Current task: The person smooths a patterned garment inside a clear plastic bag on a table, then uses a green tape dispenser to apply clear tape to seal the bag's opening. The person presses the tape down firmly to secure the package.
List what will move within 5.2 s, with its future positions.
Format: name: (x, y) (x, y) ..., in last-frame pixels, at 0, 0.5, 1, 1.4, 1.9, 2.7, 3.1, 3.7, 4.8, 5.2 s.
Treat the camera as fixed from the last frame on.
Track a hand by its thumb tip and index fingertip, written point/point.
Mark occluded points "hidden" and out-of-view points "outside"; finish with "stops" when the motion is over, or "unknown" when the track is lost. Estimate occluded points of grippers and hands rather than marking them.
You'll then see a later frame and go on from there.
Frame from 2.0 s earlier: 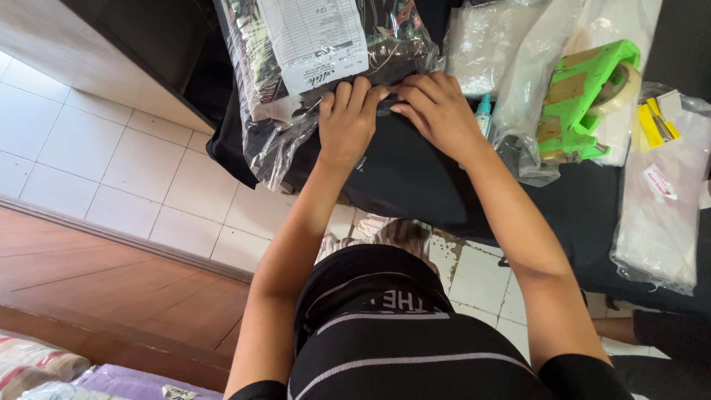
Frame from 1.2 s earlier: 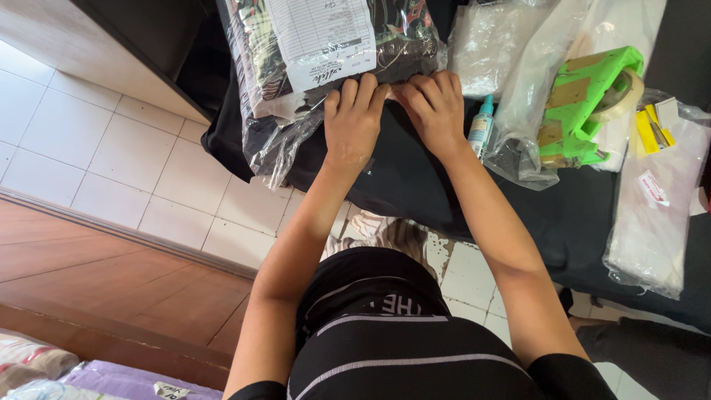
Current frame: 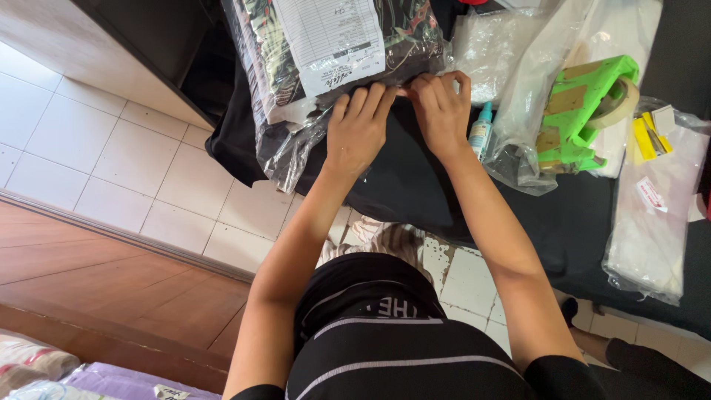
patterned garment in clear plastic bag with paper slip: (342, 53) (339, 52) (337, 60) (347, 59) (359, 64) (362, 62) (359, 61) (353, 62) (350, 59) (343, 58)
left hand: (380, 110)/(389, 85) (371, 118)/(382, 92) (341, 133)/(346, 111) (333, 143)/(299, 112) (284, 158)/(274, 136) (317, 160)/(317, 145) (329, 167)/(315, 138) (308, 158)/(309, 145) (313, 129)/(311, 130) (308, 140)/(306, 136)
right hand: (407, 89)/(415, 82) (396, 86)/(422, 85) (398, 81)/(445, 59) (383, 115)/(430, 59) (369, 142)/(379, 130) (340, 160)/(342, 133) (346, 141)/(337, 138) (337, 148)/(341, 128) (339, 145)/(341, 131) (341, 127)/(328, 119)

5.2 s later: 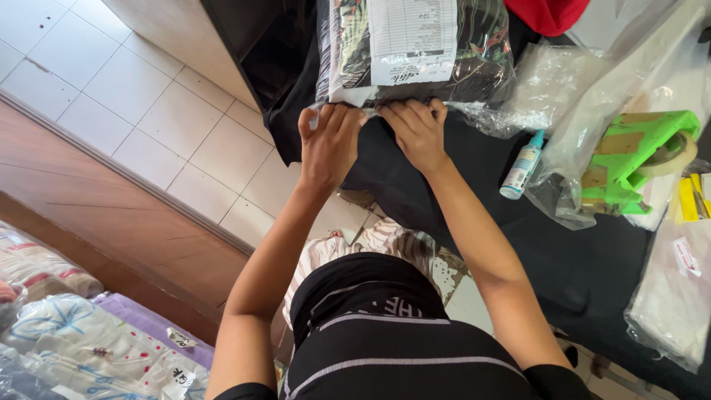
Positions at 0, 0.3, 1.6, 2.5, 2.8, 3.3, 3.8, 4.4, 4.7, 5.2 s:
strip of clear tape: hidden hidden hidden (330, 168) (359, 166) (376, 97) hidden hidden hidden hidden
left hand: (359, 122)/(359, 118) (355, 125)/(370, 111) (367, 101)/(358, 98) (362, 99)/(356, 95) (362, 98)/(356, 93) (363, 100)/(357, 96) (356, 102)/(356, 97) (354, 105)/(355, 91) (350, 105)/(354, 94) (362, 101)/(350, 86)
right hand: (392, 117)/(382, 106) (389, 116)/(381, 112) (378, 152)/(378, 142) (339, 183)/(340, 184) (384, 169)/(384, 163) (377, 121)/(388, 108) (376, 102)/(383, 93) (363, 107)/(384, 92) (374, 103)/(386, 96) (364, 94)/(396, 103)

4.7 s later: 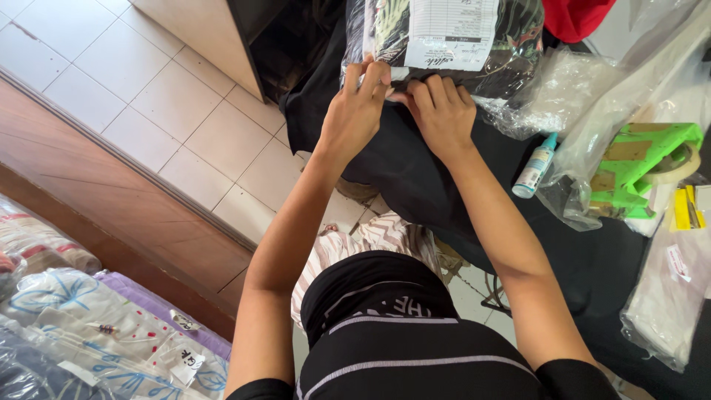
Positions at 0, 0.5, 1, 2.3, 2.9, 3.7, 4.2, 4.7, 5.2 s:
patterned garment in clear plastic bag with paper slip: (444, 44) (441, 37) (444, 41) (411, 43) (409, 52) stops
strip of clear tape: hidden hidden hidden hidden hidden hidden (602, 234) (588, 226) (586, 224)
left hand: (375, 95)/(380, 84) (387, 92)/(377, 76) (377, 91)/(361, 81) (464, 97)/(516, 79) (560, 198)/(576, 168) (583, 228)/(595, 212) (582, 223)/(596, 206) (587, 218)/(600, 201) (584, 215)/(601, 201)
right hand: (399, 95)/(414, 88) (391, 84)/(424, 96) (392, 89)/(442, 63) (493, 150)/(493, 147) (643, 224)/(648, 223) (634, 211)/(620, 219) (606, 244)/(590, 254) (592, 230)/(573, 243) (588, 226)/(568, 238)

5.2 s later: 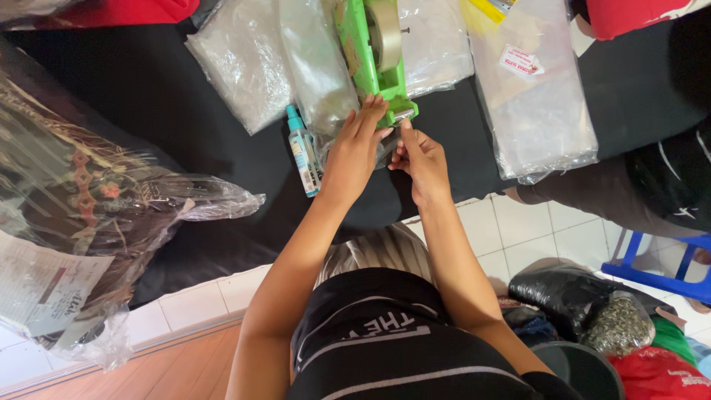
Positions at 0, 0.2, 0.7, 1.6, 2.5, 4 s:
patterned garment in clear plastic bag with paper slip: (69, 209) (69, 209) (69, 209) (26, 193) (34, 185) (55, 190)
strip of clear tape: (405, 121) (404, 121) (354, 126) (245, 138) (211, 132) (227, 159)
left hand: (383, 131)/(383, 104) (379, 128)/(382, 104) (373, 140)/(381, 103) (176, 197)/(175, 152) (190, 170)/(179, 157) (197, 182)/(173, 153)
right hand: (408, 123)/(403, 148) (406, 124)/(403, 150) (416, 154)/(404, 152) (226, 192)/(242, 140) (204, 175)/(211, 126) (217, 190)/(226, 155)

